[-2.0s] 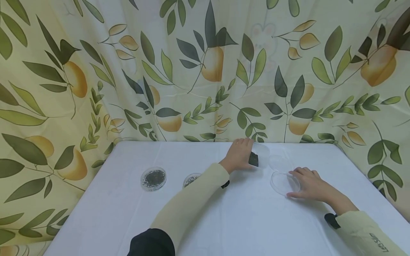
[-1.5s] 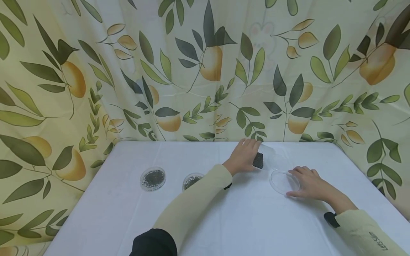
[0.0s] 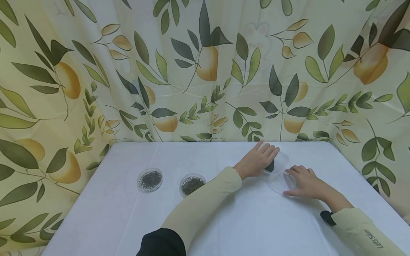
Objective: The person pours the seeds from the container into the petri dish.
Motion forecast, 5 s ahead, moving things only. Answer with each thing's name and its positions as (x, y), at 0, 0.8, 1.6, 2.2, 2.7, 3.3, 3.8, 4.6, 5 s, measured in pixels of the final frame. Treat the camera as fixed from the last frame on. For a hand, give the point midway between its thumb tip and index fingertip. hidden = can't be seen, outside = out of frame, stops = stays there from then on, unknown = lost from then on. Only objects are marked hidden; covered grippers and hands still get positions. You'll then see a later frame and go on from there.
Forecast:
clear plastic seed container: (275, 161) (277, 162) (280, 161) (280, 160) (281, 159) (281, 159) (281, 159) (284, 157) (285, 156)
left hand: (278, 157) (281, 156) (285, 155) (284, 154) (284, 154) (285, 153) (285, 153) (288, 151) (291, 150)

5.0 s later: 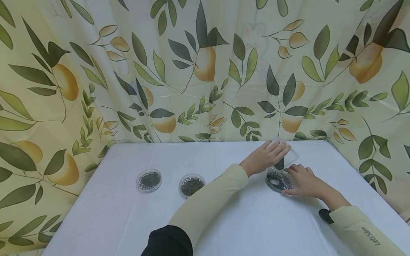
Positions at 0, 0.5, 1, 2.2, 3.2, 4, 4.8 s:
clear plastic seed container: (283, 155) (284, 154) (283, 154) (281, 156) (261, 156) (245, 157) (242, 157)
left hand: (289, 149) (291, 148) (289, 148) (286, 150) (266, 154) (250, 153) (270, 163)

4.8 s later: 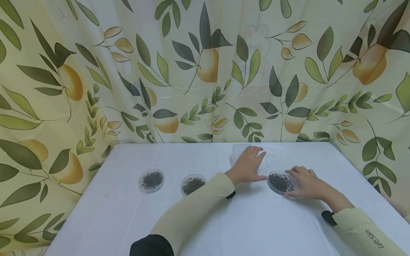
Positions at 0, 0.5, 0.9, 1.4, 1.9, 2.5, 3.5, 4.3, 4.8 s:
clear petri dish lid: (275, 161) (275, 161) (275, 161) (275, 161) (277, 161) (281, 162) (300, 170) (290, 174) (282, 178)
left hand: (273, 164) (283, 180) (282, 183) stops
right hand: (291, 184) (291, 184) (293, 173) (295, 164) (287, 163) (291, 161) (307, 170) (296, 174) (286, 179)

